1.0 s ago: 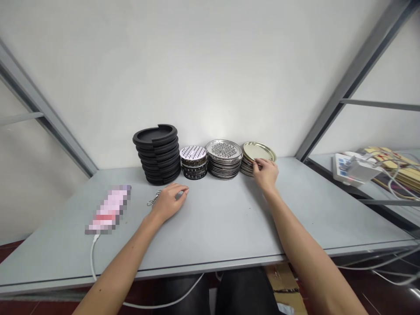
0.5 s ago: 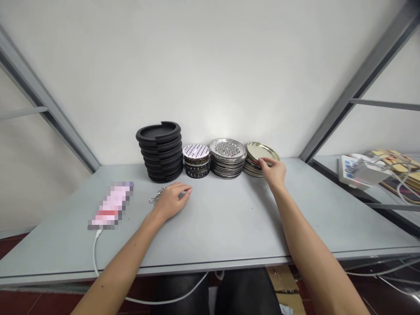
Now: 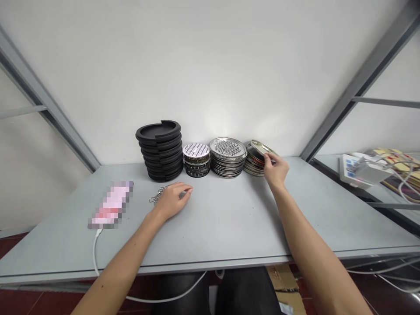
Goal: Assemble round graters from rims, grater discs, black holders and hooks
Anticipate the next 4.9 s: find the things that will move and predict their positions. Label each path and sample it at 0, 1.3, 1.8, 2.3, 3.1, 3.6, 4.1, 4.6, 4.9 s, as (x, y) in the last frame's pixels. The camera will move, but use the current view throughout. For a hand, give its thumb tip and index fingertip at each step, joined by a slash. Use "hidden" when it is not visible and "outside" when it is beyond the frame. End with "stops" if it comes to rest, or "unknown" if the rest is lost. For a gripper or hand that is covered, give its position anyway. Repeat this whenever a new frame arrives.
shiny gold round tray: (264, 151) (205, 203) (207, 201) stops
left hand: (191, 190)/(194, 191) (200, 216)/(201, 188) (201, 223)/(200, 189) (201, 216)/(201, 190) (200, 218)/(201, 190) (198, 216)/(201, 193) stops
right hand: (266, 156)/(263, 155) (221, 194)/(218, 195) (217, 189)/(214, 190) (218, 188)/(214, 189) (219, 186)/(216, 189) (220, 186)/(215, 187) (206, 156)/(202, 151) (201, 154)/(201, 151) (201, 151)/(198, 145)

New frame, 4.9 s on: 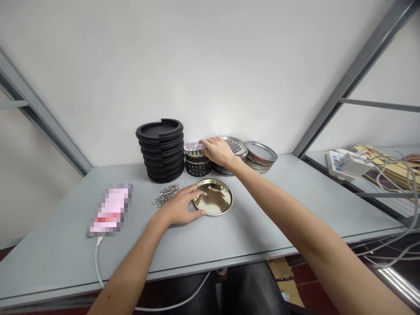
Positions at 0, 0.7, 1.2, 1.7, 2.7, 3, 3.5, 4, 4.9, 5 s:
pale pink perforated grater disc: (196, 146) (197, 140) (207, 156) (215, 188) (215, 190) (214, 191) (214, 191) (214, 192) (215, 195) (215, 195)
left hand: (204, 213)/(205, 192) (203, 213)/(204, 192) (204, 207)/(202, 184) (205, 212)/(202, 186) (204, 209)/(201, 189) (203, 209)/(201, 193) (203, 209)/(200, 193) (204, 208)/(201, 187) (204, 208)/(201, 197) (204, 208)/(201, 197)
right hand: (203, 149)/(200, 144) (205, 140)/(203, 141) (230, 158)/(227, 158) (233, 187)/(230, 188) (235, 188)/(230, 188) (233, 190)/(227, 188) (229, 191)/(226, 184) (229, 194)/(223, 183) (232, 188)/(227, 189) (230, 189)/(226, 188)

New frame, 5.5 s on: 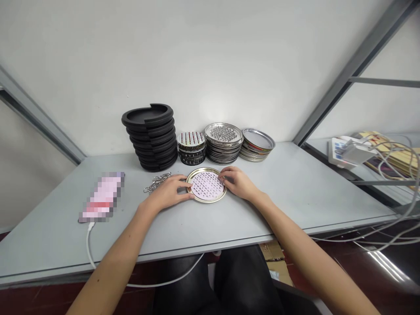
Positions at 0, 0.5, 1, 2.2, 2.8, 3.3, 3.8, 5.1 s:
left hand: (195, 196)/(194, 186) (195, 196)/(194, 183) (195, 196)/(194, 184) (195, 197)/(195, 180) (195, 197)/(195, 181) (197, 197)/(196, 186) (199, 204)/(200, 181) (206, 208)/(202, 172)
right hand: (222, 179)/(217, 180) (223, 180)/(220, 181) (222, 180)/(220, 182) (222, 180)/(219, 182) (222, 183)/(220, 185) (223, 180)/(219, 177) (223, 179)/(222, 181) (210, 175)/(207, 175)

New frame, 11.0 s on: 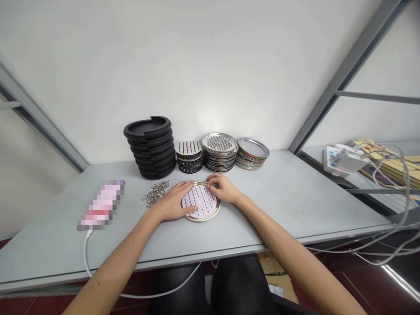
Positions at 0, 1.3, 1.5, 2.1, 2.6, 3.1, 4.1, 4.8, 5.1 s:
silver perforated grater lid: (219, 143) (219, 143) (219, 143) (217, 143) (217, 144) (218, 148) (204, 182) stops
left hand: (196, 209)/(196, 183) (197, 213)/(195, 183) (195, 201)/(194, 182) (194, 219)/(193, 182) (197, 216)/(194, 183) (189, 192)/(182, 169) (193, 202)/(182, 166) (198, 207)/(187, 170) (196, 203)/(187, 173)
right hand: (209, 187)/(207, 190) (210, 187)/(209, 189) (218, 173)/(214, 172) (218, 154)/(215, 154) (221, 146)/(217, 147) (239, 155)/(233, 156) (222, 170)/(220, 170) (221, 171)/(216, 171) (218, 174)/(214, 172)

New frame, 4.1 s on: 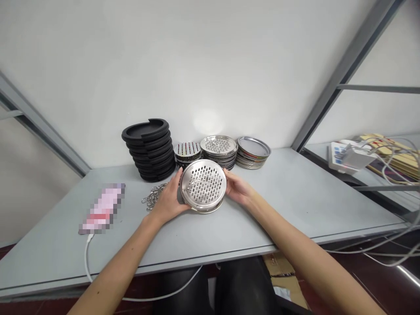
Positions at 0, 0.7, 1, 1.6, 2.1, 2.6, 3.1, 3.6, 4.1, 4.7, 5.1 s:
shiny gold round tray: (205, 208) (205, 208) (205, 208) (205, 208) (204, 202) (203, 201) (203, 201) (203, 201) (203, 202) (203, 195) (205, 188)
silver perforated grater lid: (203, 184) (204, 185) (203, 186) (203, 190) (204, 193) (203, 194) (203, 194) (203, 194) (203, 194) (203, 187) (205, 184)
left hand: (193, 205)/(181, 169) (198, 209)/(186, 172) (196, 205)/(186, 174) (195, 210)/(188, 178) (195, 213)/(191, 183) (196, 214)/(193, 184) (195, 215)/(192, 184) (194, 207)/(192, 185) (195, 208)/(193, 186) (195, 198)/(194, 184) (189, 192)/(193, 184)
right hand: (222, 171)/(220, 170) (221, 172)/(216, 172) (217, 175)/(214, 173) (216, 183)/(212, 178) (214, 183)/(212, 184) (216, 181)/(216, 190) (214, 187)/(212, 185) (213, 192)/(212, 178) (210, 195)/(205, 183) (217, 188)/(209, 182) (215, 190)/(211, 179)

